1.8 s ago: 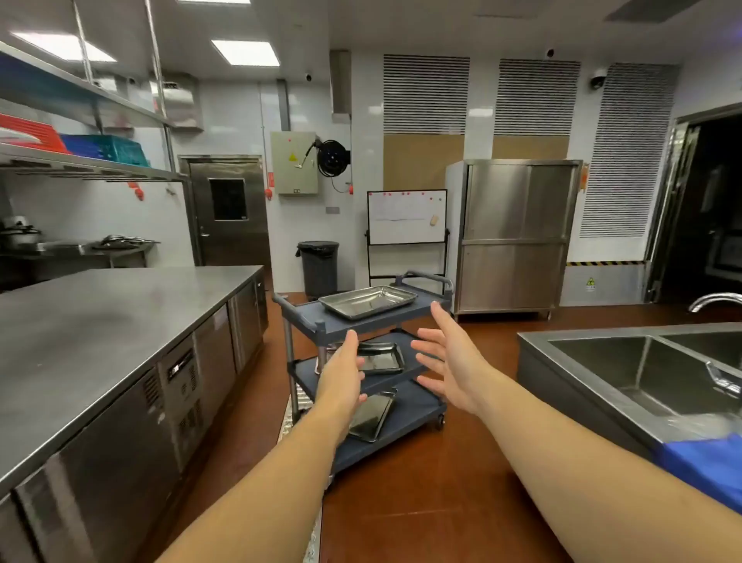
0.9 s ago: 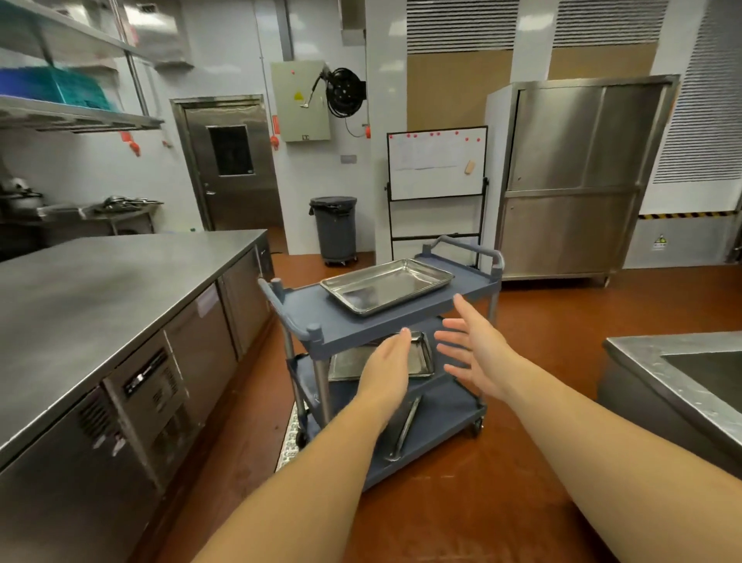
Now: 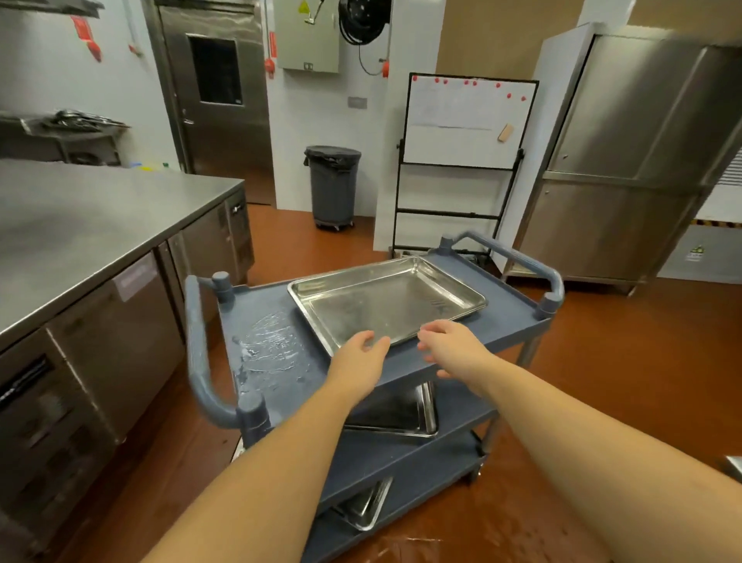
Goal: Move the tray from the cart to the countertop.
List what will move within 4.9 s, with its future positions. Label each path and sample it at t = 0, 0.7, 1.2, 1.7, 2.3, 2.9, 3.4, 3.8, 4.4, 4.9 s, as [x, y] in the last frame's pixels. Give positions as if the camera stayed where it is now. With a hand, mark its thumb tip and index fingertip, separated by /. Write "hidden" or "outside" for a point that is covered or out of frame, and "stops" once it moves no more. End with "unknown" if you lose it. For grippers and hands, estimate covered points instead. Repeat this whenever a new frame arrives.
stainless steel tray: [385, 302] [391, 301] [389, 302] [385, 306] [385, 306] [392, 285] [397, 290] [393, 294] [363, 277] [316, 291]
left hand: [387, 333]/[377, 328] [406, 330]/[407, 327] [380, 330]/[383, 334] [356, 332]/[355, 334] [364, 332]/[360, 334] [360, 283]/[357, 289] [384, 297]/[381, 308] [383, 302]/[378, 310] [357, 294]/[353, 299] [305, 323]/[296, 330]
right hand: [422, 329]/[415, 331] [440, 311]/[434, 308] [427, 320]/[423, 324] [394, 324]/[397, 330] [396, 325]/[395, 328] [398, 286]/[397, 290] [414, 294]/[411, 296] [439, 289]/[430, 311] [408, 298]/[409, 298] [369, 316]/[361, 320]

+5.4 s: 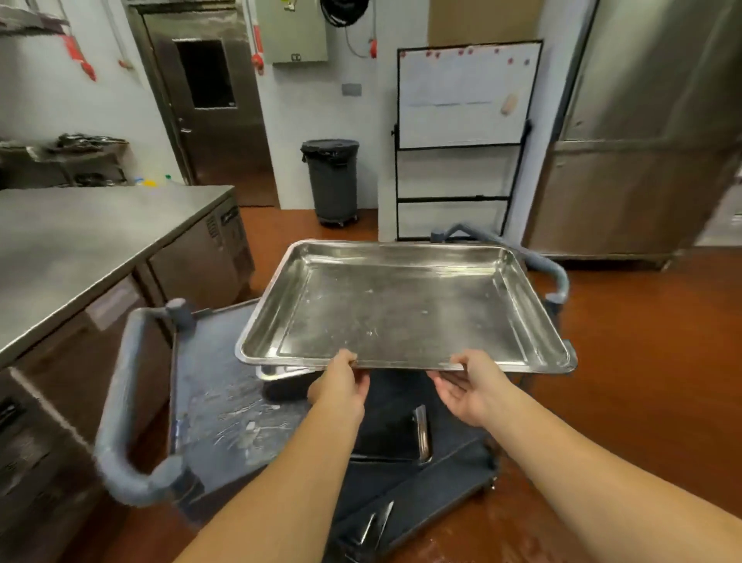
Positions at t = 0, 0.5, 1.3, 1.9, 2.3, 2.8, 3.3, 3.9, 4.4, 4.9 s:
stainless steel tray: [405, 306] [605, 261] [642, 206] [638, 191] [596, 176] [494, 163] [427, 154] [361, 151] [308, 157] [261, 157]
left hand: [359, 357]/[351, 363] [560, 302]/[549, 299] [600, 228]/[586, 231] [606, 210]/[598, 213] [575, 191]/[576, 193] [482, 179]/[481, 183] [423, 170]/[424, 171] [362, 171]/[363, 171] [309, 178]/[311, 178] [263, 178]/[263, 179]
right hand: [447, 363]/[435, 361] [658, 316]/[650, 312] [672, 242]/[668, 242] [660, 215]/[660, 218] [618, 197]/[617, 200] [512, 177]/[510, 181] [442, 168]/[438, 173] [373, 168]/[370, 170] [323, 172]/[320, 177] [275, 171]/[272, 177]

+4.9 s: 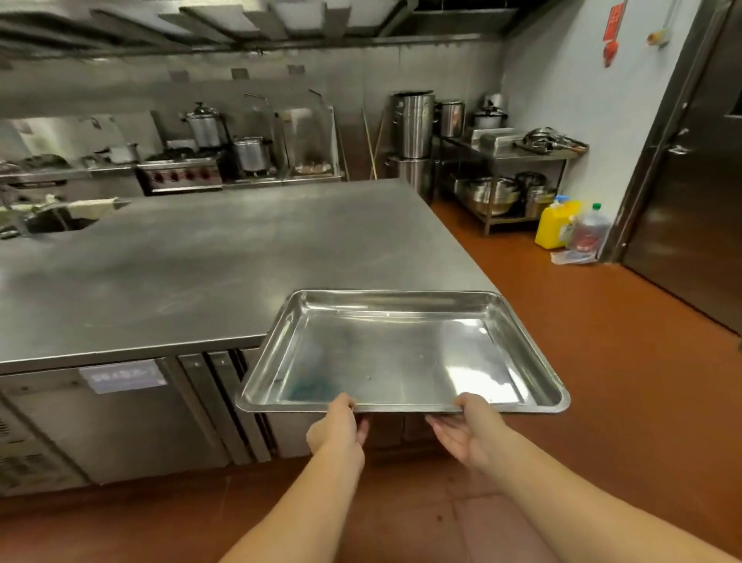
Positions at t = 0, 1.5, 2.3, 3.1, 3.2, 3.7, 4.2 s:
stainless steel tray: [401, 352] [378, 269] [373, 263] [382, 258] [382, 258] [382, 258] hidden
left hand: [357, 404]/[349, 409] [373, 307]/[370, 307] [368, 301]/[366, 305] [308, 248]/[298, 249] [294, 250]/[285, 254] [260, 315]/[242, 329] [211, 557]/outside
right hand: [445, 405]/[435, 406] [410, 303]/[408, 303] [408, 296]/[409, 302] [308, 257]/[308, 266] [300, 253]/[298, 263] [277, 288]/[267, 310] [201, 496]/[184, 529]

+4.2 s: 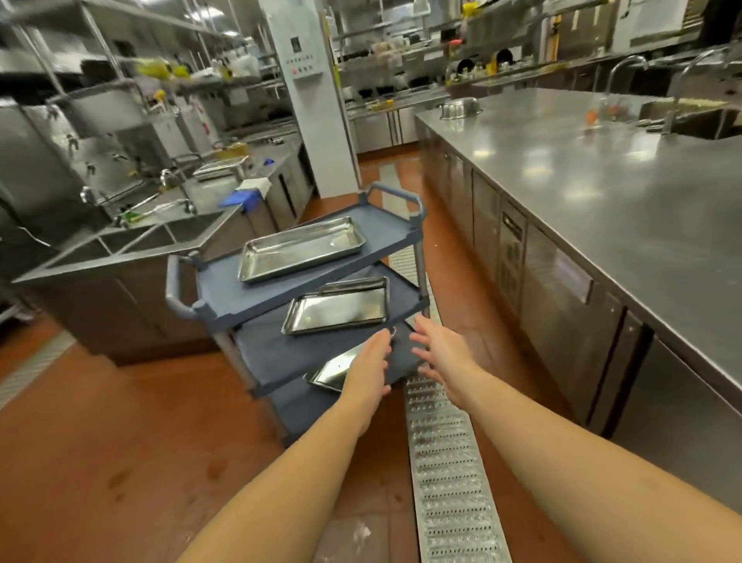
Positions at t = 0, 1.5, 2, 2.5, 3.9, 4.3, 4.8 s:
stainless steel tray: [301, 248] [301, 248] [301, 248] [304, 246] [277, 264] [277, 267] [274, 270]
left hand: [386, 332]/[391, 329] [300, 259]/[304, 263] [306, 233]/[312, 235] [320, 244]/[320, 241] [261, 272]/[260, 269] [301, 278]/[296, 278] [289, 281]/[293, 282]
right hand: [415, 317]/[410, 324] [319, 260]/[319, 270] [327, 244]/[327, 254] [346, 244]/[347, 244] [287, 292]/[290, 285] [317, 270]/[314, 269] [311, 271]/[309, 272]

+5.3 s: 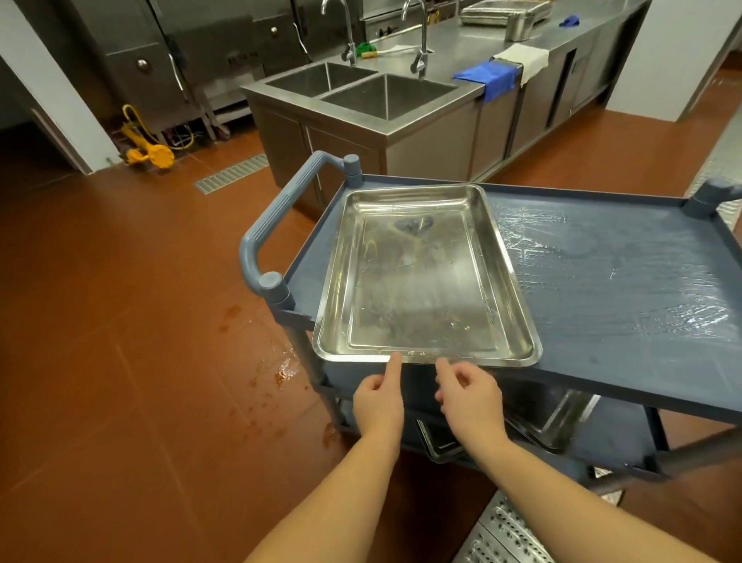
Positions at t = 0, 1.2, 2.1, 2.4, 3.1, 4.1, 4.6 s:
stainless steel tray: [421, 273] [421, 274] [432, 261] [447, 252] [643, 351] hidden hidden
left hand: [395, 354]/[400, 387] [407, 350]/[402, 358] [413, 342]/[410, 345] [414, 344]/[411, 346] [515, 459]/[514, 453] unknown
right hand: [437, 362]/[435, 382] [446, 358]/[446, 357] [448, 353]/[448, 348] [449, 356]/[453, 351] [566, 507]/[574, 503] unknown

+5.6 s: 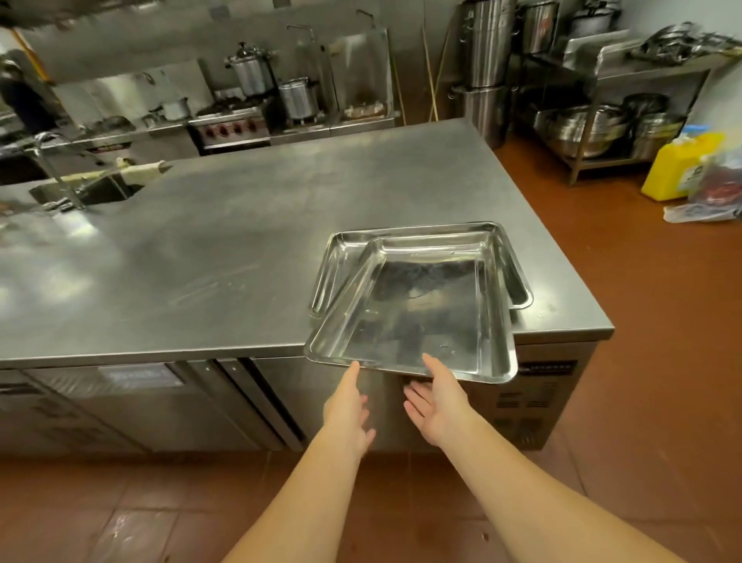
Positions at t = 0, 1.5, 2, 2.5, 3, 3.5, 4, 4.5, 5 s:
stainless steel tray: [420, 304] [443, 287] [421, 287] [389, 287] [382, 277] [430, 269] [436, 261] stops
left hand: [360, 363]/[360, 385] [500, 326]/[502, 323] [475, 340]/[466, 337] [413, 348]/[406, 344] [350, 331]/[357, 330] [344, 308]/[356, 313] [352, 298]/[361, 303] [405, 300]/[405, 299] [414, 301]/[413, 304]
right hand: [414, 360]/[414, 375] [558, 314]/[551, 316] [505, 292]/[474, 269] [449, 294]/[447, 301] [425, 300]/[413, 297] [431, 304]/[427, 302] [440, 299]/[433, 297] [446, 300]/[447, 299] [458, 298]/[457, 302]

